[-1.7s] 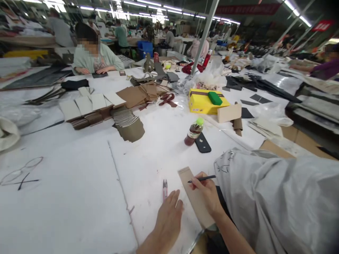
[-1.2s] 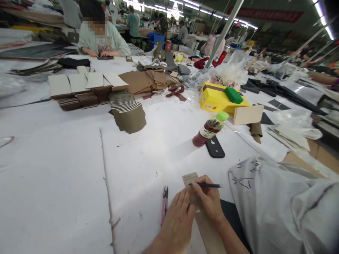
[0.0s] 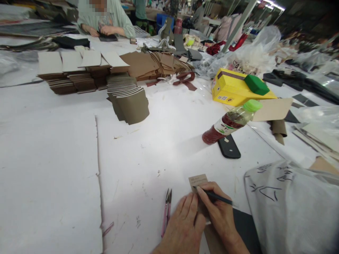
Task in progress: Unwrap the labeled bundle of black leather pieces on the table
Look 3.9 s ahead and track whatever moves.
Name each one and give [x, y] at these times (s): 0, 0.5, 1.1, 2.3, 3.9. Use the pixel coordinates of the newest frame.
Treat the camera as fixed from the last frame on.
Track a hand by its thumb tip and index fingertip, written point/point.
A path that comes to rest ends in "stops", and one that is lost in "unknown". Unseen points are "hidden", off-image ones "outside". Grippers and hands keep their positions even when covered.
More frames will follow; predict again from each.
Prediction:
black pen: [213, 195] [213, 194] [214, 193] [225, 188] [244, 201]
left hand: [201, 224]/[201, 216] [200, 223]/[200, 217] [200, 222]/[200, 219] [201, 223]/[202, 219] [206, 230]/[210, 222]
right hand: [200, 189]/[201, 192] [200, 188]/[201, 190] [201, 188]/[203, 190] [209, 183]/[212, 191] [234, 197]/[229, 197]

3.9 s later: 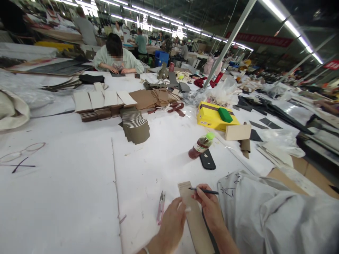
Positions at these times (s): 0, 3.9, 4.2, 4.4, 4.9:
tan cardboard strip: [195, 217] [195, 217] [191, 212] [189, 209] [190, 200]
pink thread snips: [160, 207] [160, 207] [160, 207] [161, 202] [157, 195]
left hand: [185, 211]/[189, 207] outside outside [154, 228]/[161, 210] [153, 211]/[161, 200]

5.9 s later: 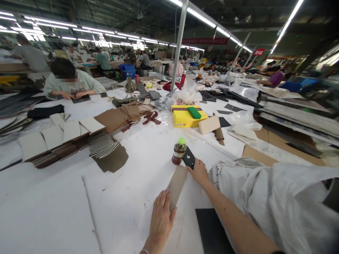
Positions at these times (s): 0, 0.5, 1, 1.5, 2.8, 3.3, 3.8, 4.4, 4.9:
black smartphone: [189, 159] [189, 159] [205, 169] [206, 185] [210, 193] [209, 193] [207, 195] [204, 196] [203, 197]
left hand: [173, 209]/[170, 193] [171, 208]/[169, 192] [172, 207]/[170, 192] [172, 207]/[170, 192] [172, 207]/[171, 192] [172, 207]/[170, 193] [169, 205]/[170, 192] stops
right hand: [189, 166]/[194, 160] [187, 156]/[191, 153] [216, 168]/[198, 165] [215, 174]/[196, 170] [221, 183]/[201, 176] [220, 184]/[199, 178] [217, 188]/[199, 179] [213, 188]/[199, 179] [213, 189]/[200, 180]

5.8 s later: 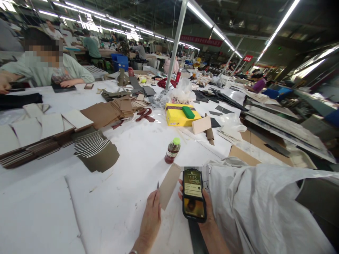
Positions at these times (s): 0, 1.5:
black smartphone: [193, 195] [179, 185]
right hand: [203, 188]/[192, 179] [177, 174]/[186, 170]

